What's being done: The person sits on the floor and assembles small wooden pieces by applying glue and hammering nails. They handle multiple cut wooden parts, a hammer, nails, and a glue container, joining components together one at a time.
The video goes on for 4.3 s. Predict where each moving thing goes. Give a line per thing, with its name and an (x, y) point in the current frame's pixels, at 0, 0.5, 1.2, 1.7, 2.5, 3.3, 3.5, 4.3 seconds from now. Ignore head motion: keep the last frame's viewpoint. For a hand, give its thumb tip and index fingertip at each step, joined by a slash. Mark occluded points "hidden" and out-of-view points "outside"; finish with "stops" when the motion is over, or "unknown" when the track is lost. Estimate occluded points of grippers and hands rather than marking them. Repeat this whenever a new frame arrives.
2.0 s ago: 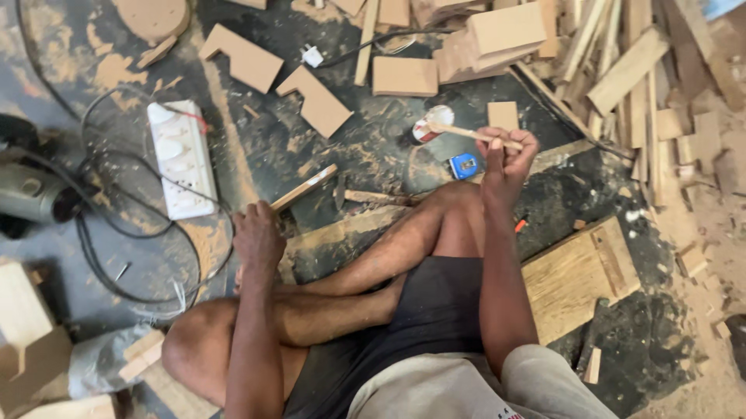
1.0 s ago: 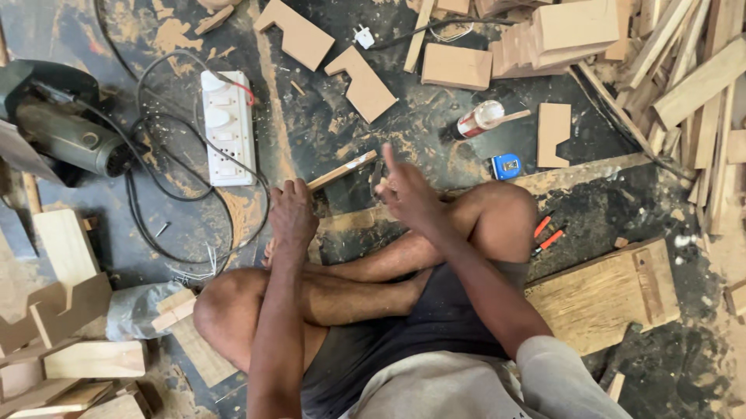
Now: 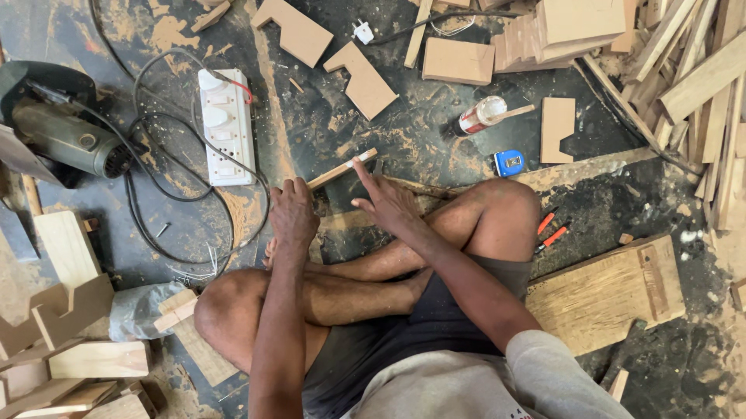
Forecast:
left hand: (304, 213)/(300, 191) (306, 215)/(301, 192) (307, 210)/(303, 192) (306, 209)/(303, 191) (306, 212)/(302, 190) (306, 208)/(302, 189) (304, 205)/(299, 185) (216, 292)/(189, 266)
right hand: (352, 202)/(361, 150) (358, 203)/(358, 152) (345, 213)/(364, 151) (344, 213)/(340, 157) (362, 188)/(379, 130) (390, 188)/(404, 147) (396, 183)/(415, 137) (358, 152)/(368, 97)

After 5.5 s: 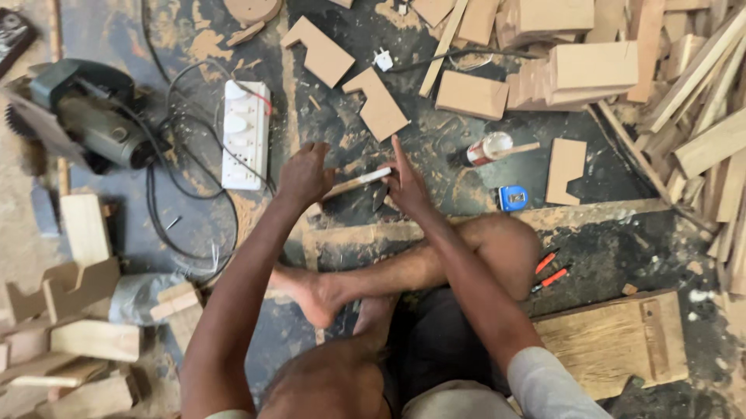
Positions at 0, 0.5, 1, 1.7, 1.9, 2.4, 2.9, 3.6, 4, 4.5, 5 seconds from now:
wooden base board with glued edge: (350, 185) (358, 163) (361, 167) (317, 188) stops
notched MDF panel: (379, 106) (380, 100) (358, 113) (364, 145) stops
wooden board with cross block: (182, 314) (182, 314) (182, 314) (182, 314) (182, 314) (182, 314) (182, 314) (182, 314) (182, 314) (194, 372) (190, 381)
left hand: (335, 171)/(328, 146) (394, 147)/(374, 109) (364, 168)/(354, 132) (362, 196)/(358, 169) (363, 196)/(361, 168) (366, 195)/(364, 167) (366, 195)/(364, 167) (366, 189)/(354, 155) (229, 238)/(216, 225) (207, 302)/(202, 301) (179, 272)/(177, 274)
right hand: (376, 171)/(391, 118) (385, 178)/(401, 133) (380, 180)/(401, 137) (386, 181)/(409, 136) (392, 173)/(425, 141) (388, 173)/(416, 149) (387, 172)/(415, 150) (395, 171)/(414, 153) (399, 170)/(417, 151) stops

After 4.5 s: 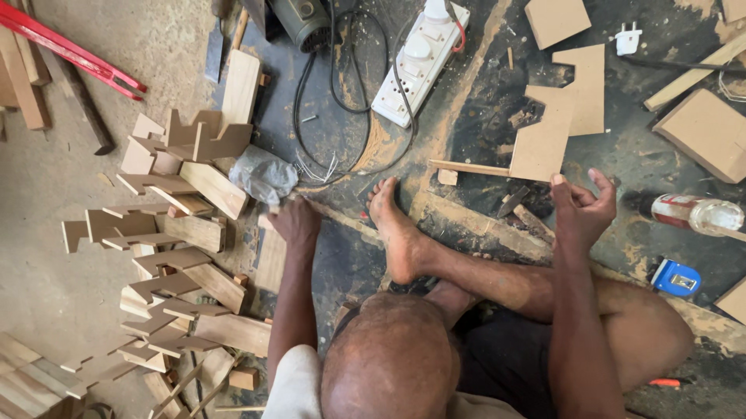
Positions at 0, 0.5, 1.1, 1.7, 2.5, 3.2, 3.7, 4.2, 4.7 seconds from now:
small metal nail: hidden hidden hidden hidden (337, 181) hidden hidden (522, 176) (519, 178)
left hand: (305, 202)/(301, 198) (296, 165)/(293, 165) (300, 157)/(297, 161) (350, 185)/(347, 186) (334, 181)/(336, 181) (348, 183)/(336, 182) (427, 173)/(434, 166) (516, 177)/(524, 174) (509, 177)/(513, 166)
right hand: (557, 175)/(593, 165) (557, 176)/(593, 164) (553, 179)/(588, 168) (553, 180)/(586, 169) (551, 181)/(584, 170) (550, 180)/(584, 167) (547, 176)/(583, 165) (543, 178)/(576, 167) (539, 182)/(569, 170)

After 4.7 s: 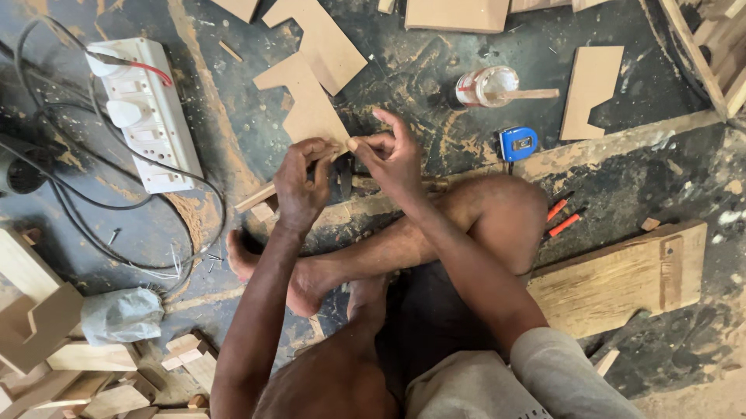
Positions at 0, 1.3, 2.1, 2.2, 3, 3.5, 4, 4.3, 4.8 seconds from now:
hammer with wooden handle: (364, 182) (377, 178) (395, 158) (392, 153) (397, 157) (396, 161) (385, 151) (383, 152) (403, 136)
small metal nail: (333, 150) (345, 146) (348, 134) stops
left hand: (327, 154)/(318, 146) (338, 153)/(342, 148) (345, 148)/(340, 132) (347, 148)/(339, 132) (348, 144)/(341, 132) (345, 140)/(339, 129) stops
right hand: (353, 141)/(373, 107) (393, 186)/(393, 136) (412, 188)/(417, 141) (414, 185)/(415, 141) (414, 179)/(413, 144) (412, 184)/(408, 152) (413, 183)/(408, 148) (411, 185)/(405, 151) (398, 167)/(419, 115)

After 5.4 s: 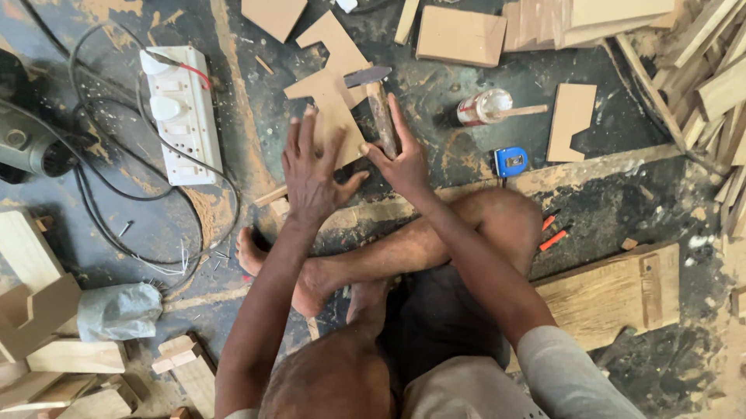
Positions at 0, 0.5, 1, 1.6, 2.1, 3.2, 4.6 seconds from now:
hammer with wooden handle: (379, 111) (378, 111) (379, 109) (381, 114) (381, 114) (387, 167) (431, 176)
left hand: (361, 176)/(342, 130) (350, 168)/(347, 134) (346, 172)/(347, 139) (345, 173)/(347, 139) (345, 171)/(347, 138) stops
right hand: (364, 146)/(393, 95) (361, 147)/(392, 95) (362, 147)/(393, 94) (362, 140)/(387, 101) (363, 137)/(384, 98) (402, 199)/(403, 164) (411, 198)/(429, 171)

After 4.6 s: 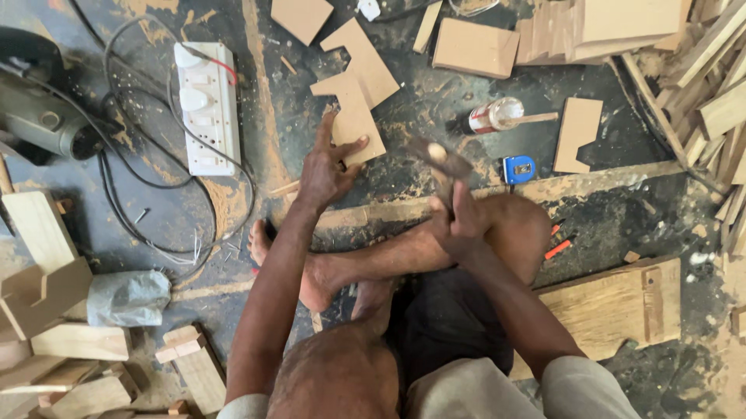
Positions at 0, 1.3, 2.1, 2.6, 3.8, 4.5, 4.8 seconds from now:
hammer with wooden handle: (442, 178) (400, 163) (417, 167) (405, 157) (395, 110) stops
left hand: (361, 169)/(365, 142) (359, 166)/(366, 138) (360, 168)/(366, 141) (357, 165)/(368, 136) (368, 174)/(353, 118) (345, 170)/(344, 122) (350, 170)/(345, 115)
right hand: (422, 200)/(441, 173) (414, 197)/(420, 163) (413, 188)/(423, 155) (410, 191)/(415, 157) (374, 139)/(409, 98) stops

